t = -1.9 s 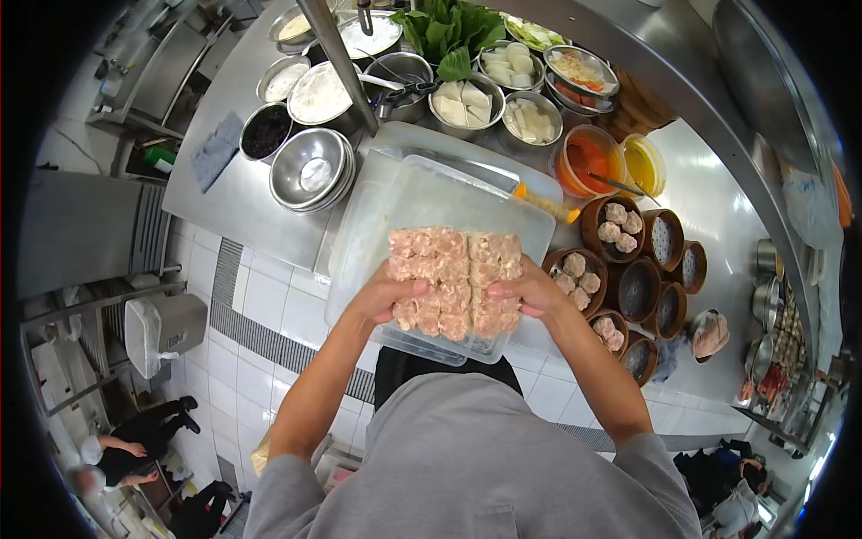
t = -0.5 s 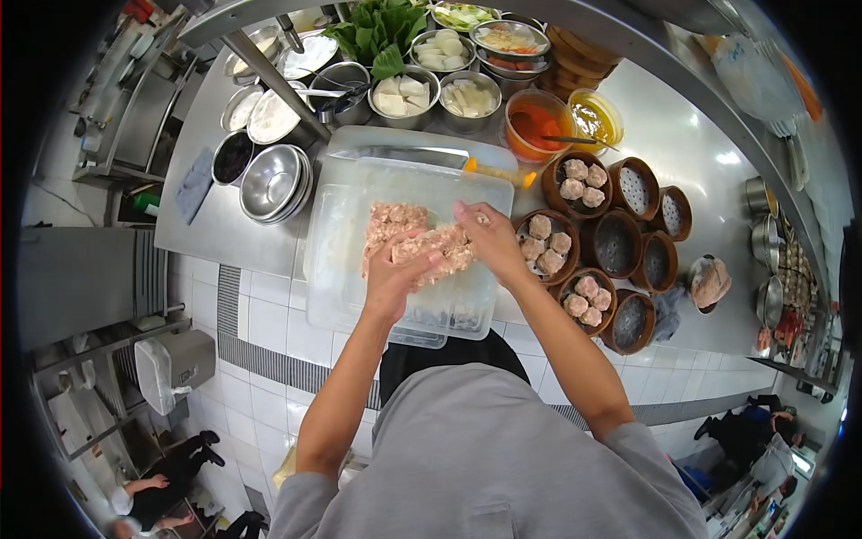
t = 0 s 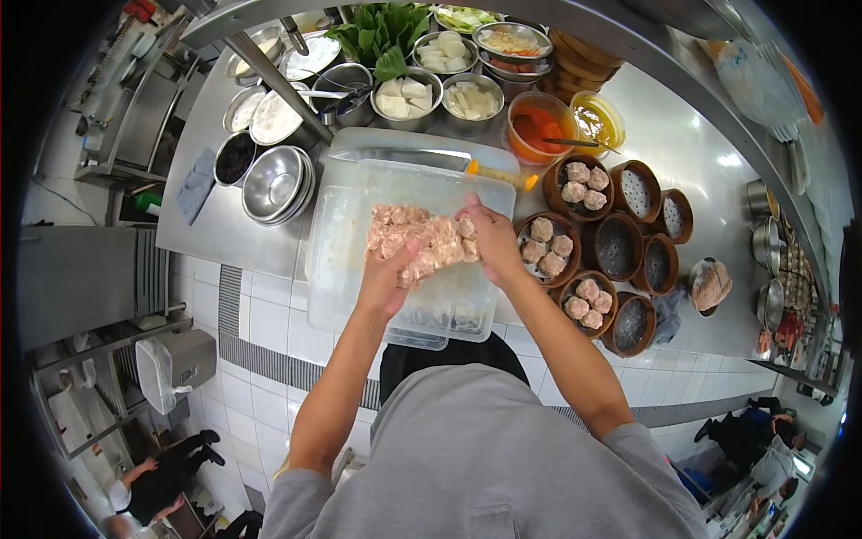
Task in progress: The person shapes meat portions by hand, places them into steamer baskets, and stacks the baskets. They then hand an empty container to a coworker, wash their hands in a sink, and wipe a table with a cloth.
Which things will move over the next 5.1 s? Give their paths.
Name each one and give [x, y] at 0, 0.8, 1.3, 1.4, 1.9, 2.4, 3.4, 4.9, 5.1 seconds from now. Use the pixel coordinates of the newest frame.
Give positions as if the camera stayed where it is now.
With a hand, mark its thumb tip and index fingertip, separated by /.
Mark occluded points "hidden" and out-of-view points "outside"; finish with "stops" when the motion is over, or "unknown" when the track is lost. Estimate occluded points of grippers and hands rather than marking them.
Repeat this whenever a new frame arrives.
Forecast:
block of raw meat dumplings: [420, 243] [399, 243] [399, 243] [399, 243] [399, 243] [399, 243] [415, 239] stops
raw meat dumpling: hidden [479, 258] [589, 282] [599, 283] [620, 233] stops
raw meat dumpling: hidden [505, 258] [605, 296] [617, 297] [637, 252] [631, 246] stops
left hand: [423, 244]/[417, 223] [489, 274]/[484, 231] [604, 298]/[607, 277] [612, 293]/[614, 278] [625, 241]/[643, 223] [587, 251]/[574, 245] [397, 199]/[406, 231] [408, 199]/[409, 218] [408, 199]/[400, 219]
right hand: [466, 197]/[456, 214] [493, 267]/[486, 247] [608, 310]/[606, 282] [624, 308]/[619, 283] [640, 259]/[652, 243] [615, 252]/[619, 242] [451, 190]/[447, 220] [437, 192]/[439, 213] [423, 199]/[444, 208]

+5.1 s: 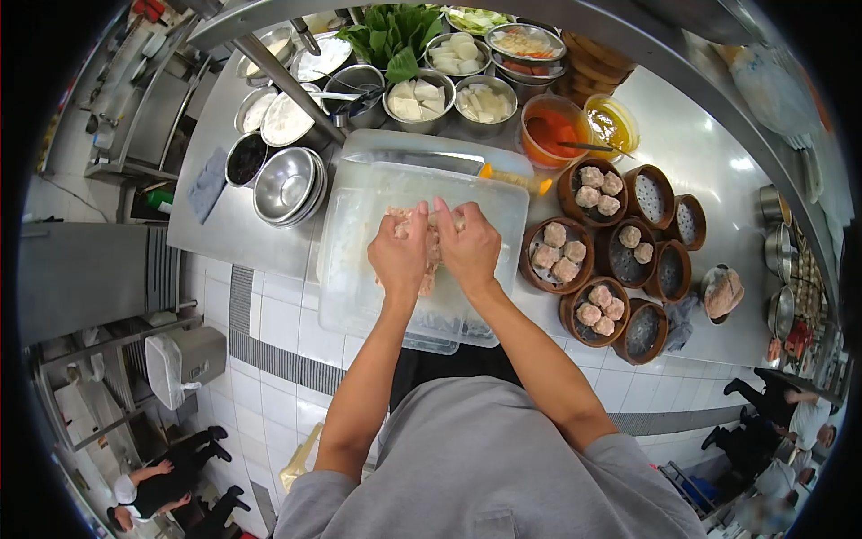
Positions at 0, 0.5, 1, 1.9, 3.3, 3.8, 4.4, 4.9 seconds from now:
block of raw meat dumplings: [426, 245] [420, 251] [406, 245] [406, 245] [418, 251] [415, 245] stops
raw meat dumpling: hidden [489, 267] [518, 258] [616, 294] [620, 256] stops
raw meat dumpling: hidden [479, 247] [538, 263] [635, 306] [634, 270] stops
left hand: [420, 203]/[412, 223] [421, 209]/[409, 225] [533, 280]/[539, 239] [631, 311]/[637, 286] [436, 260]/[448, 211] [461, 277]/[452, 219] [501, 250]/[493, 235] [494, 209]/[492, 228]
right hand: [436, 203]/[457, 213] [471, 218]/[465, 241] [532, 282]/[541, 247] [643, 319]/[646, 292] [545, 283]/[551, 260] [472, 215]/[457, 226] [540, 217]/[508, 230] [520, 205]/[508, 227]

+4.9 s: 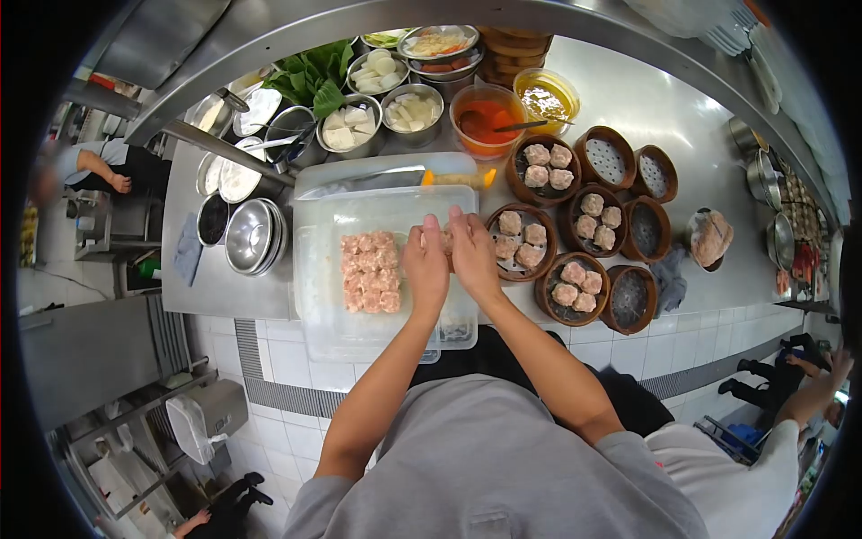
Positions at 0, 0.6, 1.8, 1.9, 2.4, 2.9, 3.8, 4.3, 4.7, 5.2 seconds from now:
raw meat dumpling: hidden hidden hidden hidden hidden [491, 259] [613, 175] [605, 155] [599, 143] [599, 143]
raw meat dumpling: hidden hidden hidden hidden hidden [517, 260] [649, 213] [631, 180] [618, 159] [618, 159]
left hand: [430, 215]/[438, 234] [417, 197]/[431, 236] [384, 193]/[410, 226] [378, 194]/[407, 225] [357, 202]/[370, 220] [521, 267]/[499, 246] [622, 187]/[622, 168] [605, 153]/[619, 134] [468, 223]/[458, 187] [398, 251]/[389, 226]
right hand: [454, 205]/[453, 228] [454, 190]/[447, 220] [427, 178]/[431, 216] [427, 178]/[428, 215] [408, 241]/[427, 232] [515, 278]/[515, 245] [649, 216]/[662, 202] [620, 160]/[622, 146] [567, 215]/[570, 187] [434, 243]/[444, 223]

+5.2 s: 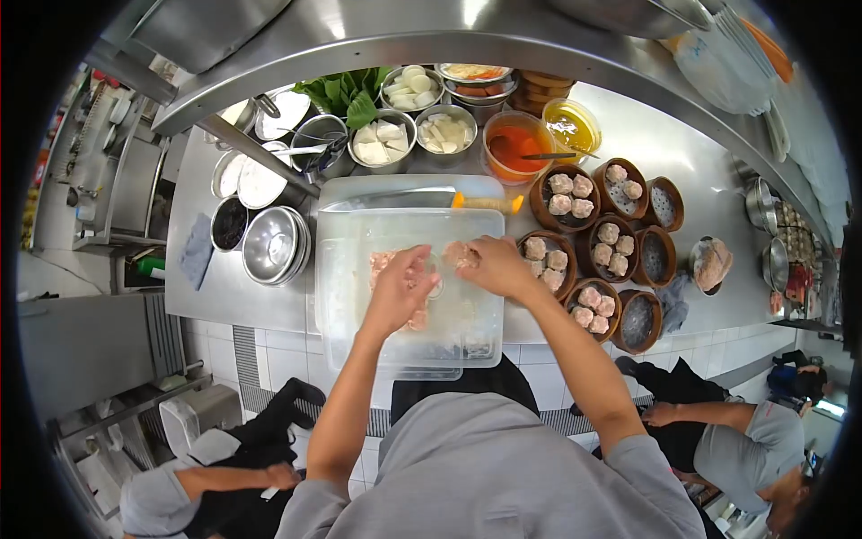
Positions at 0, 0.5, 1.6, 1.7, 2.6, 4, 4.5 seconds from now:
raw meat dumpling: [454, 255] [467, 246] hidden hidden [541, 295] [551, 322] [556, 353]
raw meat dumpling: [469, 255] [485, 257] hidden hidden hidden [619, 422] [601, 446]
left hand: [436, 272]/[427, 247] [477, 251]/[472, 237] [484, 206]/[492, 222] [492, 207]/[496, 228] [557, 262]/[563, 276] [569, 324]/[573, 329] [581, 352]/[581, 351]
right hand: [466, 265]/[475, 246] [500, 229]/[487, 228] [507, 221]/[502, 229] [514, 222]/[505, 230] [575, 291]/[564, 290] [624, 420]/[617, 408] [608, 445]/[608, 436]

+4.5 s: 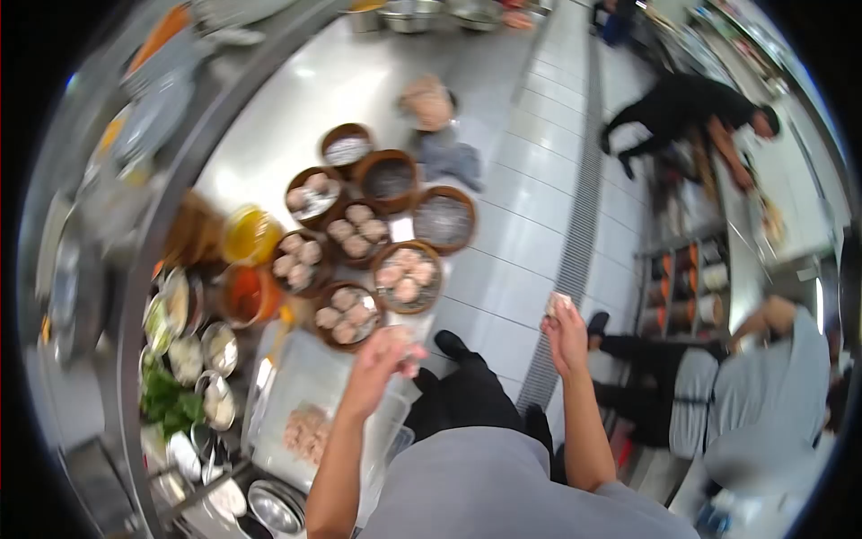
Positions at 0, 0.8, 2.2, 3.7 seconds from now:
block of raw meat dumplings: [307, 433] [307, 433] [312, 439] [313, 449]
raw meat dumpling: [404, 353] [293, 227] [303, 212] [303, 212]
raw meat dumpling: [558, 305] [352, 177] [321, 201] [321, 201]
left hand: [398, 339]/[408, 329] [313, 219]/[293, 208] [304, 435]/[277, 421] [309, 450]/[302, 427]
right hand: [559, 297]/[551, 292] [350, 184]/[349, 166] [355, 452]/[356, 424] [324, 449]/[323, 416]

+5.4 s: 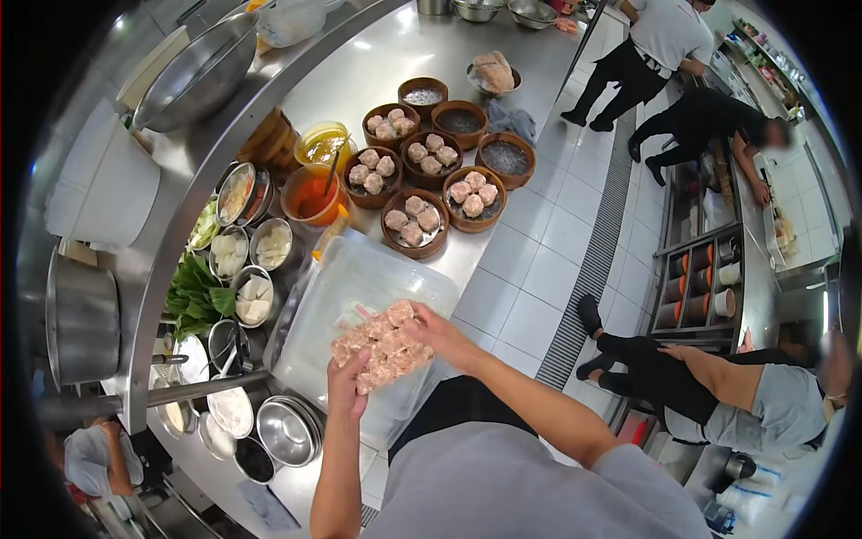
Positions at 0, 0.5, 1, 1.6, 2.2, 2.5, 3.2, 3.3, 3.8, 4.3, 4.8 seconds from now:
block of raw meat dumplings: [382, 346] [358, 351] [407, 335] [363, 355] [357, 343] [362, 341] [368, 347] [365, 346] [351, 366] [353, 384] [353, 397]
left hand: [364, 349]/[362, 332] [341, 354]/[340, 339] [377, 337]/[377, 318] [346, 368]/[341, 347] [343, 343]/[334, 330] [342, 343]/[316, 326] [332, 329]/[344, 322] [333, 329]/[343, 322] [329, 345]/[347, 341] [335, 369]/[353, 366] [347, 376]/[360, 369]
right hand: [410, 322]/[405, 299] [569, 471]/[563, 470] [432, 326]/[421, 300] [369, 348]/[364, 334] [366, 336]/[372, 317] [383, 324]/[388, 311] [375, 310]/[387, 315] [373, 311]/[385, 317] [360, 349]/[373, 346] [373, 378]/[383, 378] [386, 394]/[387, 400]

